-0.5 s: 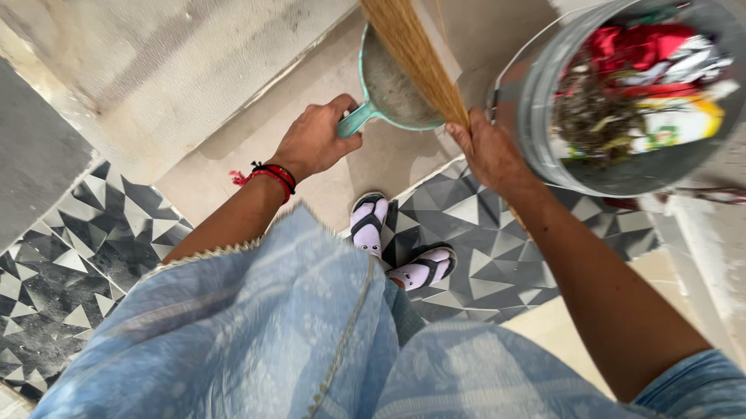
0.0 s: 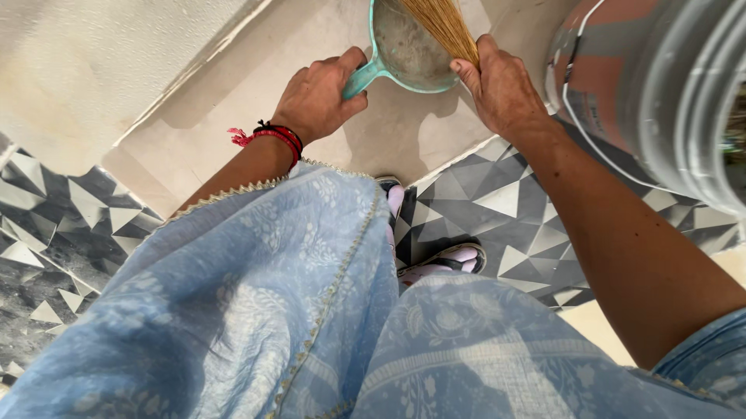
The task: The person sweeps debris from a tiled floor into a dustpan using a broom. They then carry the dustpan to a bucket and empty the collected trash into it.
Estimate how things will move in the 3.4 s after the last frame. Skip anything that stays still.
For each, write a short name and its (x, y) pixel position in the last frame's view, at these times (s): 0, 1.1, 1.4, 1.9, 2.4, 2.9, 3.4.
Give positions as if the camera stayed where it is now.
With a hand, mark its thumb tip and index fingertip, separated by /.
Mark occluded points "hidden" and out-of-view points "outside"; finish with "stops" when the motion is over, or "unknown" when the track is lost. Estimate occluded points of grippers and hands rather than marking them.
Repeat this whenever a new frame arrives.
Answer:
teal plastic dustpan: (408, 51) (415, 56) (416, 55) (405, 79) stops
straw broom: (457, 40) (447, 47) (444, 47) (491, 160) stops
left hand: (359, 98)/(356, 72) (355, 71)/(362, 50) (362, 69)/(367, 45) (400, 78)/(404, 64) (183, 246)/(161, 215) unknown
right hand: (453, 61)/(480, 66) (436, 67)/(463, 62) (441, 73)/(464, 56) (435, 78)/(447, 40) (257, 237)/(166, 157) unknown

